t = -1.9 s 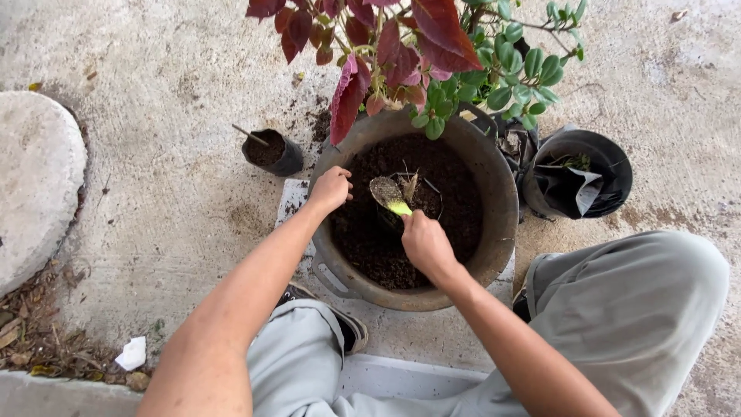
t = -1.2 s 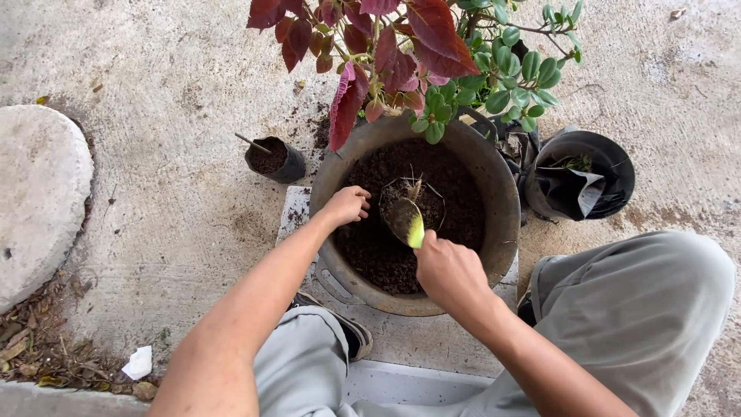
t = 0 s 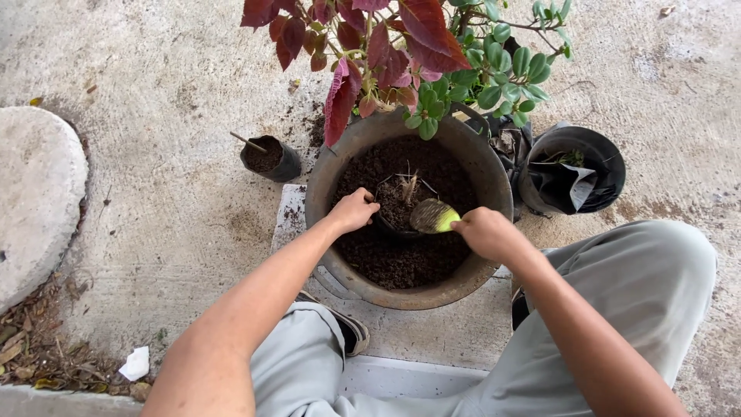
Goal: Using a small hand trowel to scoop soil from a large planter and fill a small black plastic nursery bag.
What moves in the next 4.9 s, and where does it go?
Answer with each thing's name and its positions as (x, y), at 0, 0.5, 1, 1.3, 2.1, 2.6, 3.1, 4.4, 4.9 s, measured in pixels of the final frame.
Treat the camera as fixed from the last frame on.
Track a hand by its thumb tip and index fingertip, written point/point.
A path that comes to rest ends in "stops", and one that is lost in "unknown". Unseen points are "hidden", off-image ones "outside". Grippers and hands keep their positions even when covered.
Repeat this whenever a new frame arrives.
small lime-green hand trowel: (443, 219) (442, 216) (411, 218) (404, 219) (400, 214) (398, 206) (397, 205) (403, 218) (404, 209)
left hand: (377, 206)/(370, 202) (376, 207)/(371, 210) (366, 216)/(371, 216) (369, 214)/(372, 215) (369, 201)/(376, 184) (340, 180)/(351, 180) (340, 174)/(349, 186) (358, 200)/(365, 194) (362, 207)/(377, 188)
right hand: (454, 225)/(463, 231) (447, 226)/(461, 235) (420, 240)/(429, 245) (414, 239)/(424, 244) (416, 246)/(419, 226) (412, 223)/(415, 230) (407, 211)/(414, 221) (411, 243)/(419, 238) (413, 234)/(420, 228)

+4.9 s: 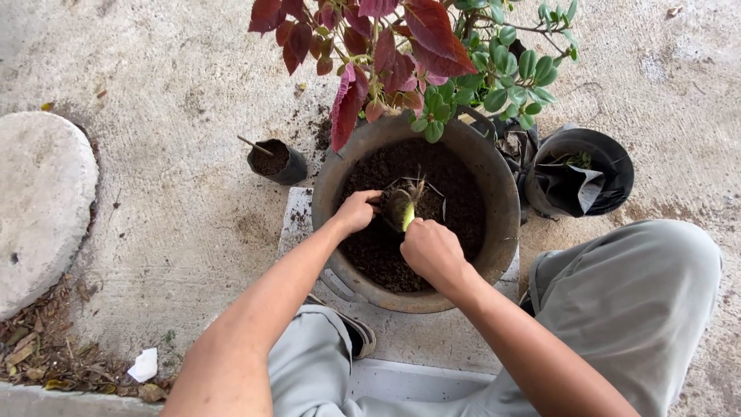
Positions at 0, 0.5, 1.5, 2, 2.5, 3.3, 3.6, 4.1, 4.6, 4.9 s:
small lime-green hand trowel: (406, 214) (404, 210) (405, 216) (442, 241) (452, 168) (410, 176) (408, 179) (428, 163) (426, 174) (451, 194)
left hand: (365, 213)/(380, 194) (364, 215)/(381, 196) (378, 202)/(380, 197) (380, 200)/(378, 196) (386, 192)/(385, 191) (368, 187)/(378, 194) (370, 185)/(376, 192) (372, 186)/(380, 191) (377, 181)/(379, 181) (380, 182)/(379, 183)
right hand: (416, 239)/(423, 234) (414, 241)/(420, 228) (413, 245)/(420, 236) (457, 261)/(460, 258) (468, 180)/(470, 183) (415, 182)/(434, 181) (418, 186)/(431, 188) (433, 174)/(450, 177) (427, 185)/(450, 189) (449, 203)/(475, 208)

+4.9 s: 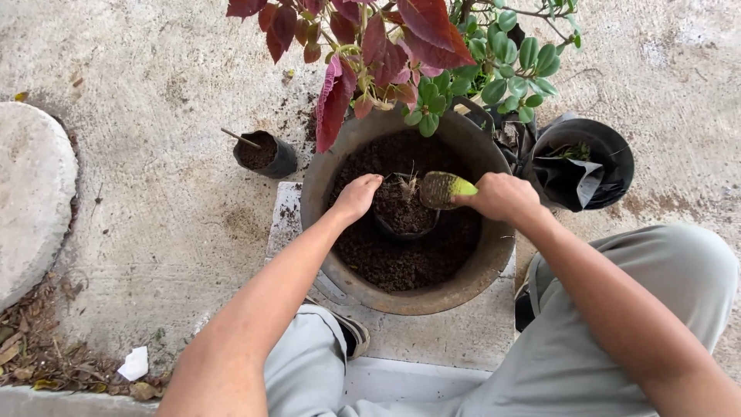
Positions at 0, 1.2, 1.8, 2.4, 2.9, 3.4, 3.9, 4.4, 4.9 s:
small lime-green hand trowel: (456, 190) (444, 217) (468, 179) (458, 178) (462, 174) (432, 157) (440, 159) (455, 169) (438, 160)
left hand: (380, 177)/(380, 176) (376, 188)/(370, 190) (383, 190)/(377, 190) (356, 160)/(358, 197) (336, 192)/(336, 184) (316, 207)/(306, 170) (318, 213)/(307, 171) (313, 213)/(306, 170) (310, 213)/(304, 172)
right hand: (454, 200)/(481, 204) (445, 217)/(472, 229) (470, 197)/(492, 201) (466, 192)/(477, 189) (462, 184)/(476, 188) (435, 165)/(445, 168) (448, 164)/(455, 174) (461, 177)/(473, 189) (442, 174)/(457, 177)

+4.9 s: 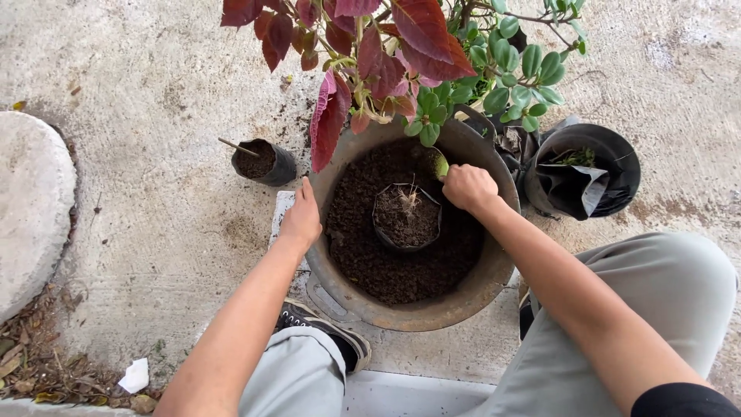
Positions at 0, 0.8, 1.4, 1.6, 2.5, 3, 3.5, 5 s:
small lime-green hand trowel: (440, 167) (450, 186) (439, 173) (435, 178) (464, 181) (434, 172) (436, 169) (450, 177)
right hand: (443, 181)/(459, 184) (449, 186)/(451, 200) (438, 185)/(448, 195) (438, 177)/(441, 190) (478, 185)/(486, 201) (442, 189)/(452, 186) (443, 180)/(451, 180) (447, 187)/(461, 193)

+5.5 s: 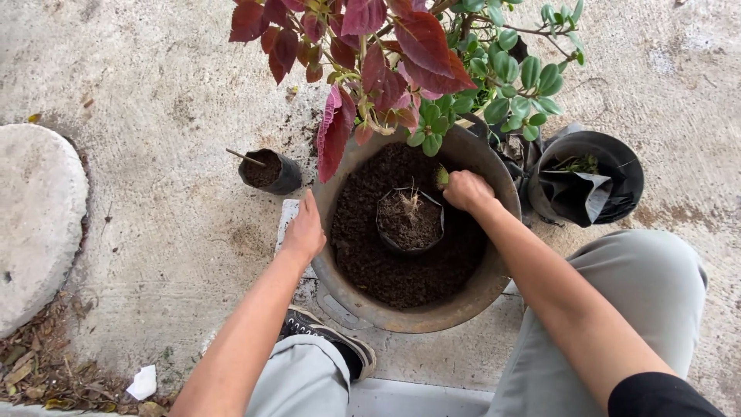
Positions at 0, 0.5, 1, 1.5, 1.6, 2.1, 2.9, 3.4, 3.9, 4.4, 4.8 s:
small lime-green hand trowel: (441, 176) (434, 175) (439, 178) (460, 167) (465, 170) (456, 176) (441, 162) (449, 165) (437, 173) (465, 170) (462, 215)
right hand: (445, 195)/(457, 195) (440, 194)/(450, 193) (442, 180)/(450, 193) (463, 189)/(477, 192) (465, 188)/(480, 192) (457, 191)/(466, 197) (442, 172)/(448, 163) (455, 173)/(462, 176) (447, 175)/(450, 179) (475, 179)/(475, 176) (470, 239)/(476, 225)

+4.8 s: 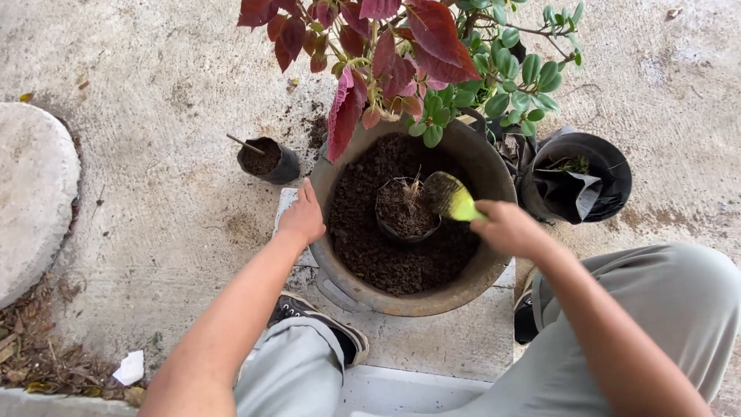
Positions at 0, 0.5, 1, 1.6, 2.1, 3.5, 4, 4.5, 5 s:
small lime-green hand trowel: (460, 204) (420, 228) (396, 252) (358, 219) (366, 192) (387, 255) (480, 180) (428, 174) (429, 151)
right hand: (467, 225)/(473, 214) (435, 232)/(422, 243) (411, 264)/(409, 267) (357, 231)/(364, 232) (360, 211)/(370, 204) (402, 262)/(393, 273) (493, 195)/(503, 210) (432, 174)/(449, 179) (433, 152)/(451, 153)

